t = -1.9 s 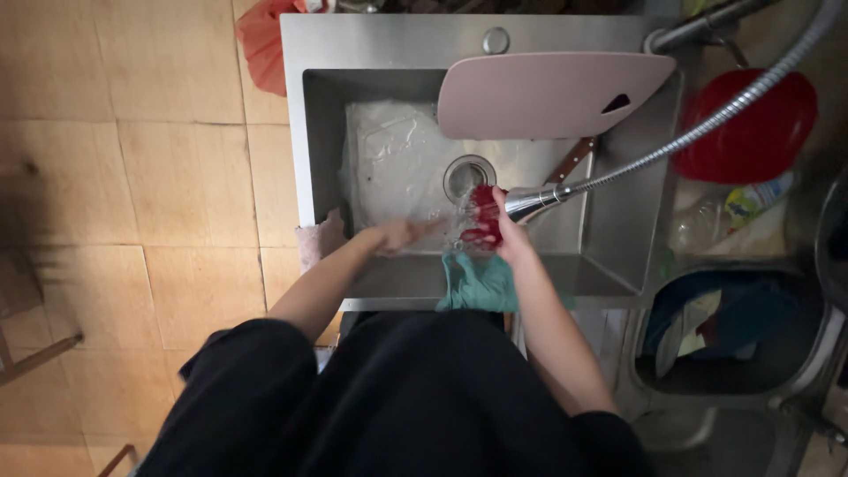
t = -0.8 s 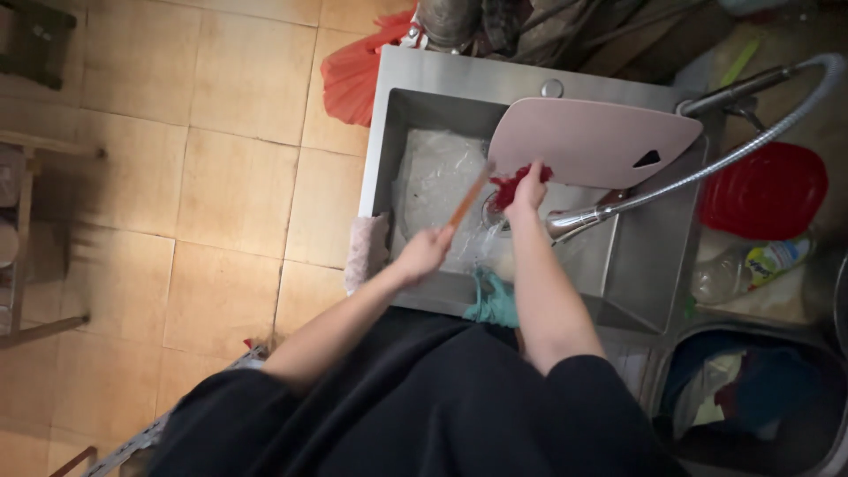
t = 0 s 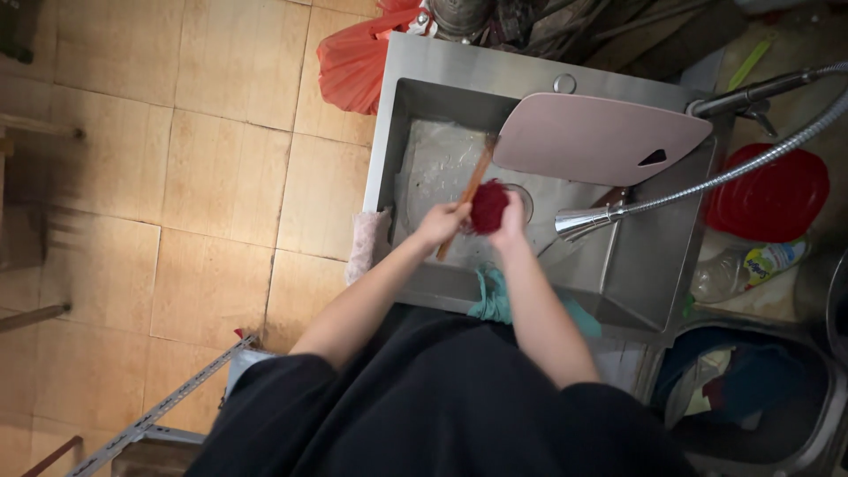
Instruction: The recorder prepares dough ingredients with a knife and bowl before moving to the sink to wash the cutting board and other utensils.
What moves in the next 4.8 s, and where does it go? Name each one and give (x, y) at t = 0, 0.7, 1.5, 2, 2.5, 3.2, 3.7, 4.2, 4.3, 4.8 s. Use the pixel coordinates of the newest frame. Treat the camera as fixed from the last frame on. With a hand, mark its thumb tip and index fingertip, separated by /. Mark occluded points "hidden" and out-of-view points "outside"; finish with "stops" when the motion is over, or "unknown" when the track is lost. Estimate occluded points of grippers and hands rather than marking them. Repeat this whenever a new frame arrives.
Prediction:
red dishcloth: (488, 208) (521, 210) (569, 263) (588, 267) (588, 267) (559, 263) (543, 262) (507, 196) (513, 194) (485, 153)
bunch of wooden chopsticks: (466, 199) (495, 176) (595, 253) (542, 223) (557, 213) (591, 216) stops
clear plastic bag: (437, 179) (437, 179) (437, 179) (437, 179) (437, 179) (437, 179) (437, 179) (456, 193) (453, 191) (448, 198)
left hand: (467, 205)/(468, 221) (480, 161)/(489, 167) (551, 219)/(554, 224) (488, 193)/(493, 216) (454, 194)/(460, 210) (572, 234)/(565, 222) (449, 205)/(442, 208) (441, 218)/(427, 220) (444, 215)/(438, 220) (442, 243)/(439, 251)
right hand: (505, 188)/(479, 187) (493, 197)/(496, 213) (577, 244)/(571, 247) (520, 219)/(516, 213) (545, 228)/(542, 248) (550, 268)/(559, 255) (538, 263)/(546, 253) (510, 225)/(507, 216) (502, 230)/(499, 223) (459, 199)/(464, 185)

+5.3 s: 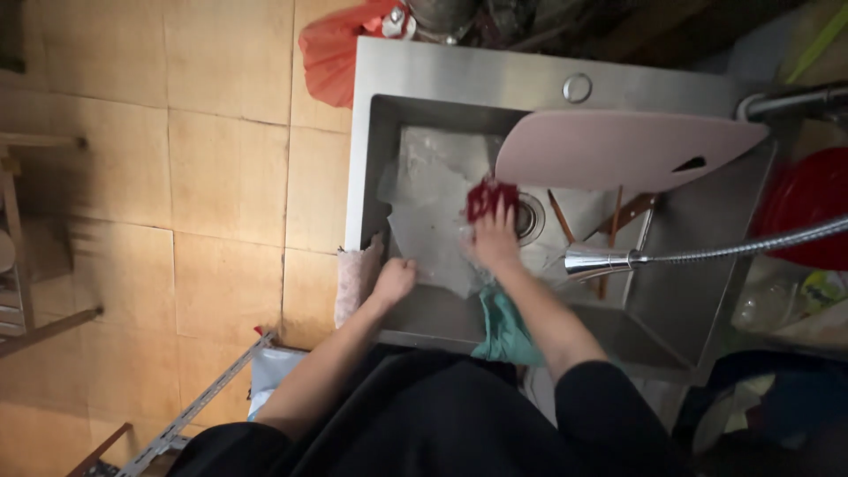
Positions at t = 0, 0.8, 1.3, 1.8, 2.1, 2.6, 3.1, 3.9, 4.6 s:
red dishcloth: (490, 203) (524, 297) (601, 291) (516, 325) (529, 328) (552, 332) (508, 241) (489, 281) (633, 264)
clear plastic bag: (435, 219) (431, 237) (439, 213) (469, 232) (610, 402) (514, 220) (504, 210) (513, 209) (511, 206)
left hand: (418, 264)/(418, 271) (440, 188)/(435, 186) (426, 157)/(423, 142) (479, 161)/(462, 164) (539, 305)/(486, 302) (431, 250)/(429, 244) (463, 238)/(456, 213) (485, 222)/(483, 218) (506, 241)/(514, 213)
right hand: (456, 238)/(471, 206) (509, 271)/(512, 267) (602, 270)/(601, 260) (499, 282)/(494, 282) (508, 267)/(501, 251) (530, 276)/(523, 270) (508, 222)/(515, 210) (458, 248)/(461, 234) (608, 246)/(617, 238)

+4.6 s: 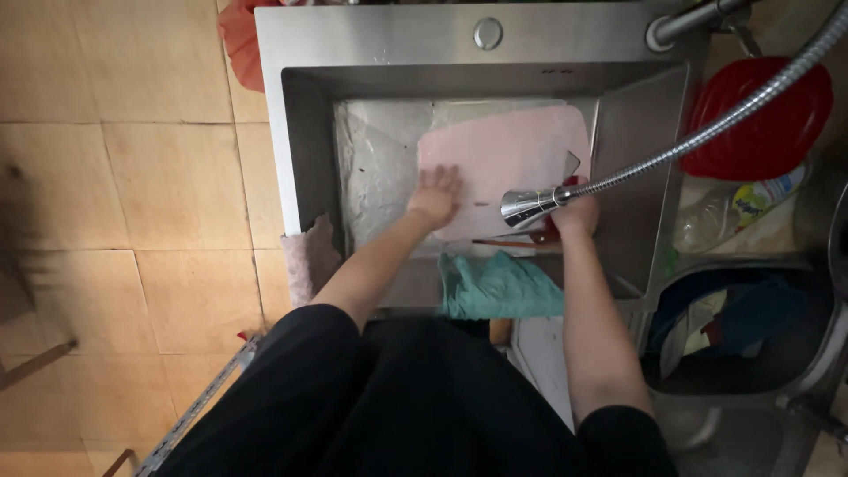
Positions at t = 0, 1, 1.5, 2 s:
red dishcloth: (567, 205) (450, 172) (485, 170) (397, 208)
clear plastic bag: (457, 172) (487, 176) (486, 183) (482, 221)
left hand: (459, 208)/(462, 179) (424, 225)/(431, 202) (420, 219)/(426, 195) (373, 182)/(412, 191)
right hand: (554, 197)/(562, 188) (416, 188)/(419, 164) (447, 178)/(463, 151) (393, 234)/(394, 212)

